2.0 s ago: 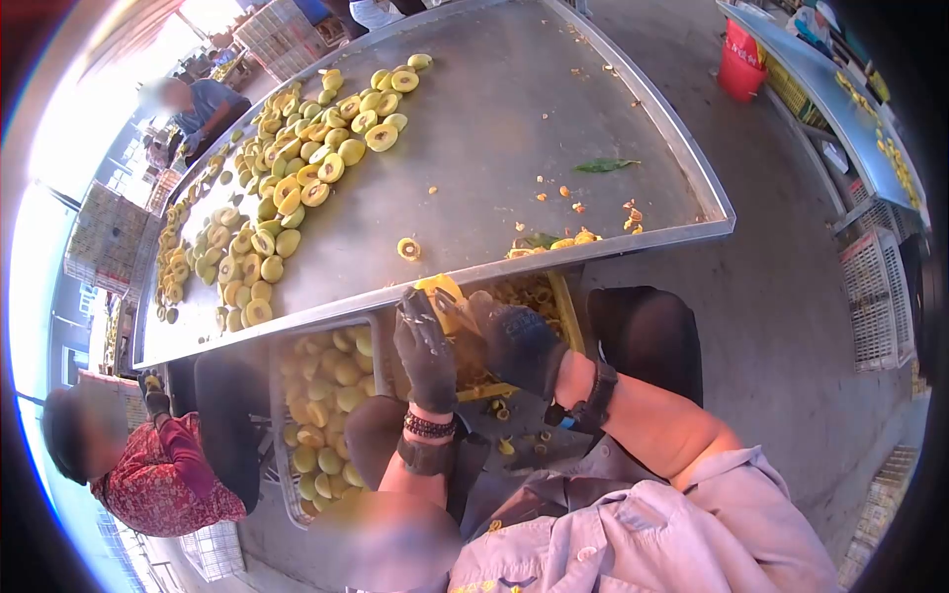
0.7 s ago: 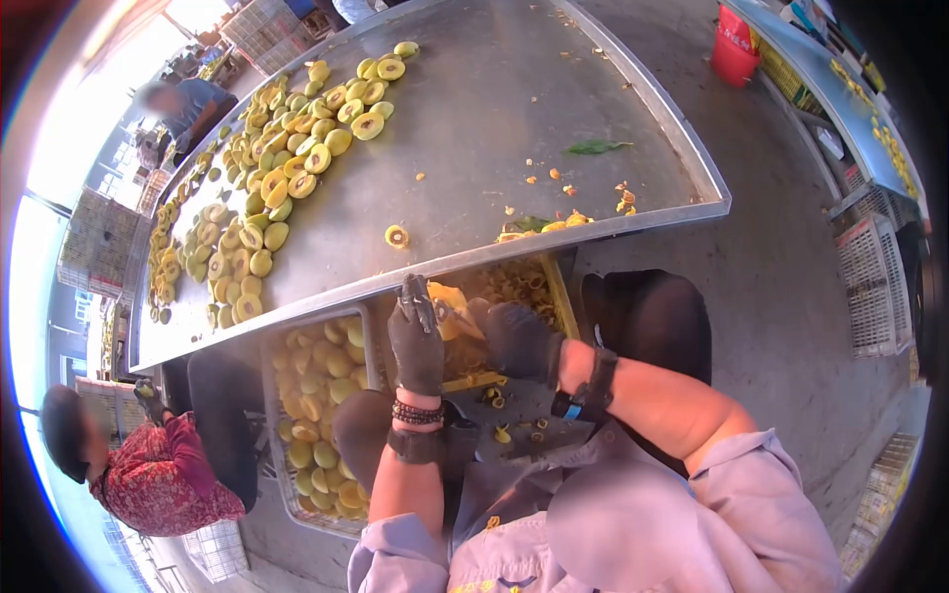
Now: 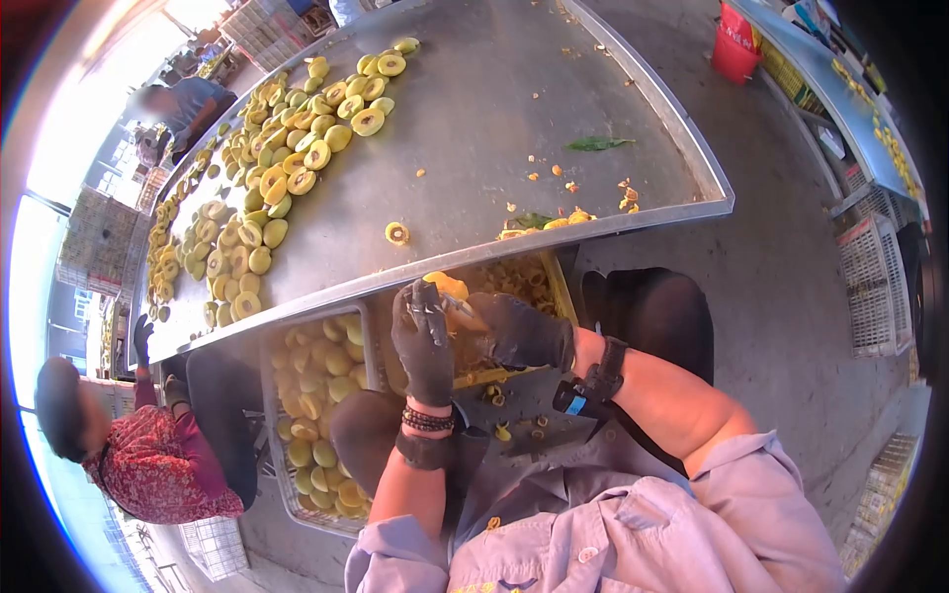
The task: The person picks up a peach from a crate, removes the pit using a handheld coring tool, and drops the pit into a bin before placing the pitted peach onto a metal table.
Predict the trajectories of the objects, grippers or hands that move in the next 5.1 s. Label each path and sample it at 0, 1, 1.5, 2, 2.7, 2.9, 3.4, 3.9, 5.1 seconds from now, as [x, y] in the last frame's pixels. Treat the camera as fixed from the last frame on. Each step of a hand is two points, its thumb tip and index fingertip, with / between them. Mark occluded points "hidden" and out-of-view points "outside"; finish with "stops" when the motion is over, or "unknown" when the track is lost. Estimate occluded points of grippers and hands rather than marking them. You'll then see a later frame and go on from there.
wooden-handled coring tool: [467, 314] [489, 331] [488, 300] [506, 349] [476, 347] [483, 265] [549, 152] [514, 177] [337, 130]
orange-yellow peach half: [446, 292] [474, 298] [386, 281] [288, 441] hidden hidden hidden hidden hidden
left hand: [426, 292]/[428, 280] [451, 289]/[457, 279] [349, 280]/[370, 275] [296, 436]/[275, 431] [251, 332]/[244, 311] [253, 255]/[259, 246] [298, 163]/[277, 159] [315, 146]/[301, 150] [284, 171]/[286, 162]
right hand: [473, 340]/[464, 318] [485, 354]/[480, 355] [484, 334]/[478, 332] [511, 370]/[515, 346] [490, 369]/[484, 343] [484, 300]/[471, 266] [542, 172]/[543, 160] [531, 185]/[506, 177] [345, 136]/[335, 130]

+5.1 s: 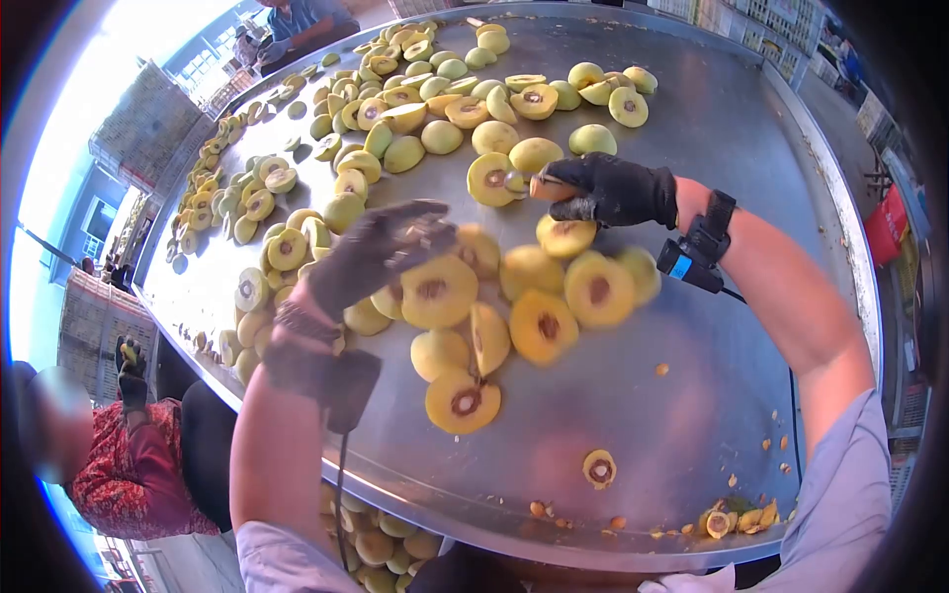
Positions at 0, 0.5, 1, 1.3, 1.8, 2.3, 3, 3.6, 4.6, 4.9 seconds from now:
wooden-handled coring tool: [546, 187] [490, 137] [513, 242] [427, 158] [545, 207] [677, 548] outside outside outside outside
pale yellow-green peach half: hidden hidden hidden hidden [409, 234] [562, 526] outside outside outside outside
large yellow peach half: [437, 289] [525, 430] stops
yellow peach half: [543, 326] [657, 493] stops
yellow peach half: [599, 289] [688, 433] stops
small yellow peach half: [566, 233] [646, 379] stops
left hand: [428, 230]/[432, 200] [331, 233]/[324, 216] [386, 295]/[384, 268] [383, 230]/[359, 185] [410, 233]/[410, 215] [608, 567]/[516, 458] outside outside outside outside
right hand: [558, 209]/[539, 181] [490, 152]/[485, 129] [534, 262]/[504, 234] [439, 182]/[431, 156] [552, 243]/[550, 209] [634, 590]/[692, 524] outside outside outside outside

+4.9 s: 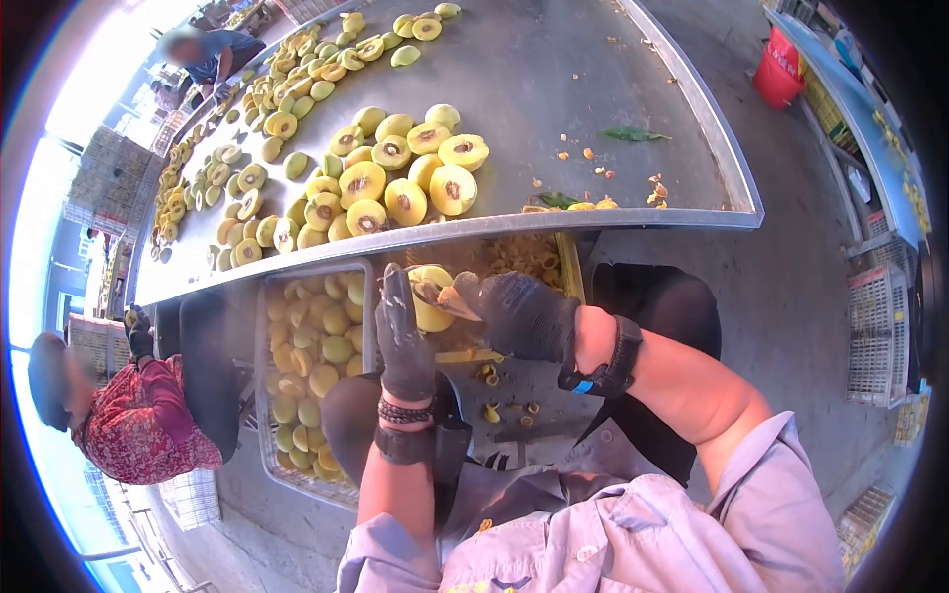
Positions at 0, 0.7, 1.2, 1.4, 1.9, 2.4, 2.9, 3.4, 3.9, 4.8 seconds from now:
wooden-handled coring tool: [452, 302] [474, 318] [484, 316] [480, 323] [481, 319] [484, 320] [490, 323] [497, 320] [498, 322] [490, 323]
pale yellow-green peach half: [430, 296] [444, 311] [454, 306] [452, 301] [463, 291] [466, 295] [463, 292] [483, 286] [493, 289] [475, 291]
left hand: [406, 306]/[398, 271] [420, 293]/[414, 271] [435, 283]/[443, 275] [437, 287]/[440, 278] [443, 277]/[448, 276] [444, 276]/[458, 286] [450, 285]/[449, 269] [469, 268]/[480, 262] [477, 270]/[496, 274] [452, 273]/[470, 274]
right hand: [475, 328]/[468, 296] [470, 350]/[465, 325] [479, 348]/[473, 328] [479, 353]/[469, 336] [478, 345]/[481, 329] [482, 349]/[488, 350] [483, 349]/[495, 356] [488, 350]/[502, 357] [492, 352]/[496, 353] [490, 356]/[489, 357]

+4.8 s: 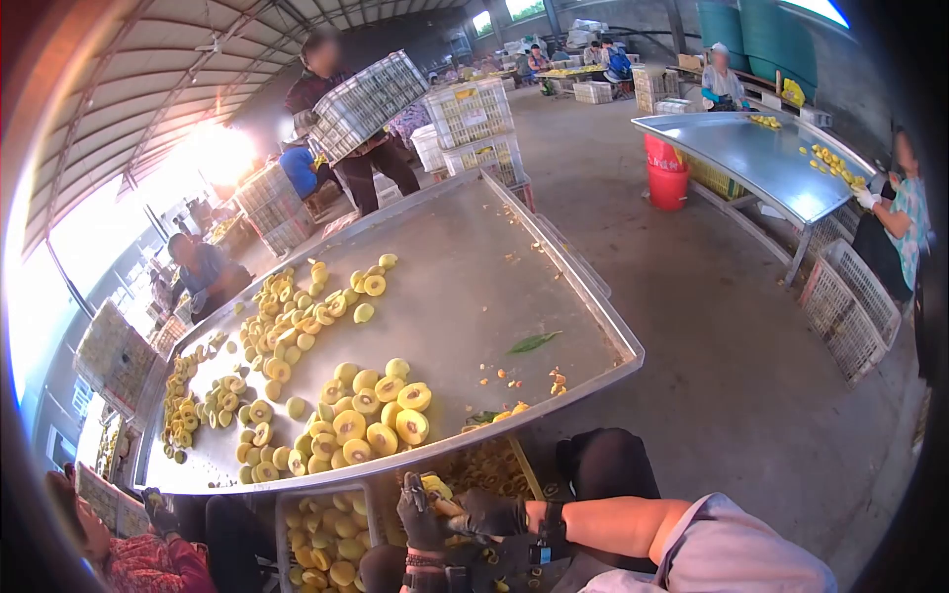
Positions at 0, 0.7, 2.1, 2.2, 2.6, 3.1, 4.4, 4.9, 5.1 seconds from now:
wooden-handled coring tool: [446, 507] [472, 499] [458, 519] [459, 521] [444, 512] [451, 491] [473, 427] [449, 458] [446, 458]
pale yellow-green peach half: [434, 489] [410, 493] hidden hidden hidden hidden hidden hidden hidden
pale yellow-green peach half: [366, 400] [366, 400] [366, 400] [366, 400] [366, 400] [368, 404] [440, 429] [424, 460] [424, 461]
left hand: [415, 481]/[430, 479] [384, 484]/[390, 480] [343, 510]/[318, 501] [359, 509]/[335, 494] [297, 503]/[283, 500] [379, 412]/[367, 391] [450, 448]/[432, 416] [429, 469]/[402, 446] [419, 467]/[408, 445]
right hand: [451, 527]/[452, 528] [468, 509]/[466, 494] [480, 530]/[465, 513] [480, 531]/[465, 514] [455, 526]/[452, 509] [457, 505]/[462, 492] [462, 435]/[455, 428] [455, 477]/[453, 456] [454, 477]/[453, 457]

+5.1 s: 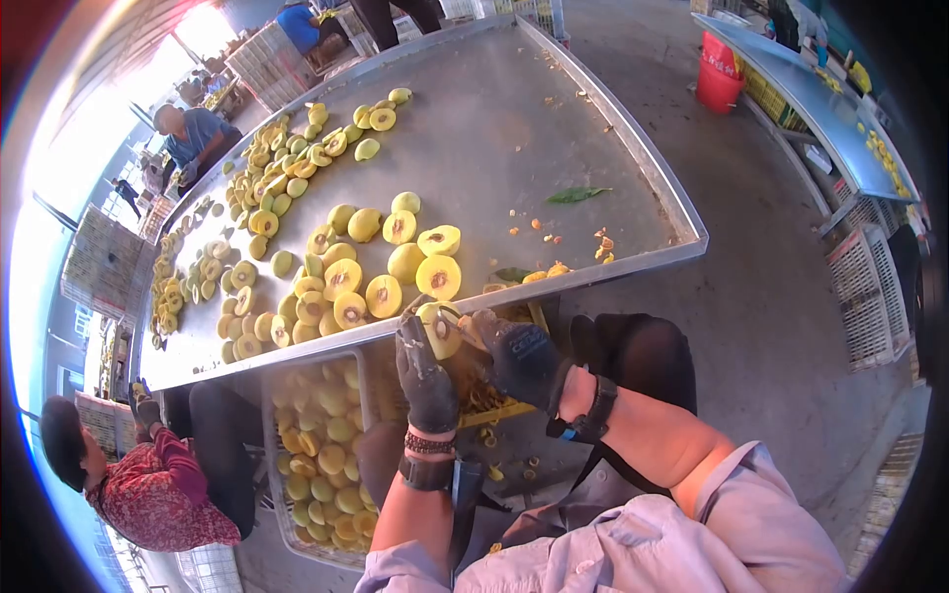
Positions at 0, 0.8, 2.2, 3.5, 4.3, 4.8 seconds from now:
wooden-handled coring tool: [467, 328] [467, 358] [467, 376] [488, 392] [466, 388] [456, 371]
pale yellow-green peach half: [437, 329] [445, 334] [444, 352] [369, 339] hidden hidden
left hand: [431, 338]/[419, 307] [421, 333]/[428, 317] [428, 337]/[442, 337] [393, 351]/[326, 335] [326, 489]/[307, 483] [359, 306]/[341, 280]
right hand: [476, 355]/[476, 327] [477, 375]/[470, 348] [467, 401]/[462, 381] [485, 407]/[485, 389] [469, 407]/[476, 387] [458, 394]/[461, 369]

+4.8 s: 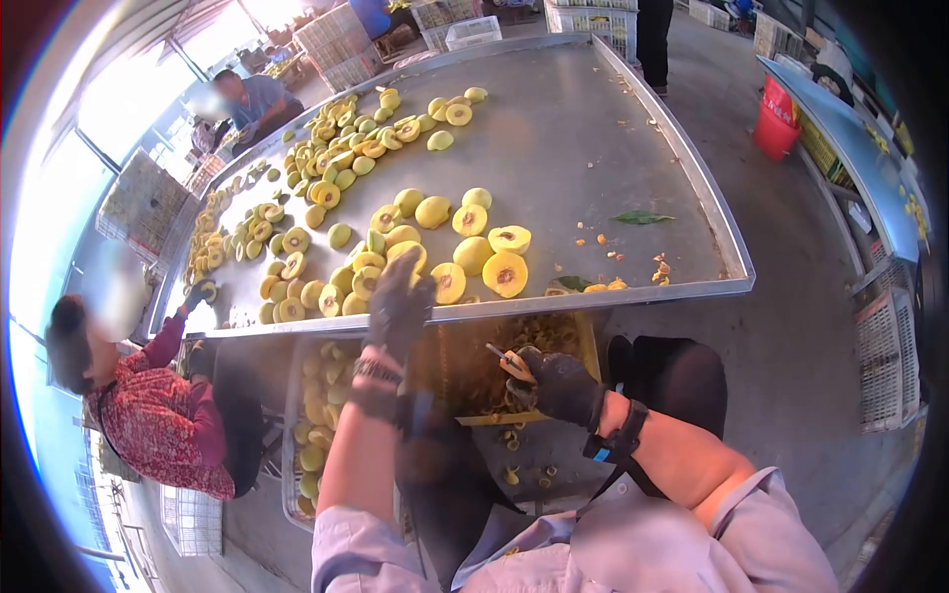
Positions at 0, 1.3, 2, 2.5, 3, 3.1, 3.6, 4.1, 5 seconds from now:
wooden-handled coring tool: [513, 365] [514, 342] [497, 364] [512, 345] [509, 358] [511, 358] [513, 361] [518, 368] [530, 350]
yellow peach half: [448, 282] [474, 332] [484, 337] [491, 339] [495, 355] [499, 355] [496, 341] [505, 342] [338, 356]
left hand: [427, 287]/[413, 259] [457, 336]/[461, 314] [459, 335]/[463, 318] [469, 336]/[466, 317] [482, 336]/[482, 324] [485, 337]/[485, 323] [479, 331]/[484, 331] [489, 334]/[491, 327] [350, 356]/[325, 344]
right hand: [511, 387]/[517, 364] [519, 360]/[520, 337] [506, 390]/[502, 360] [525, 356]/[522, 346] [531, 370]/[525, 358] [535, 370]/[527, 357] [525, 383]/[520, 360] [514, 391]/[514, 389] [521, 374]/[518, 378]

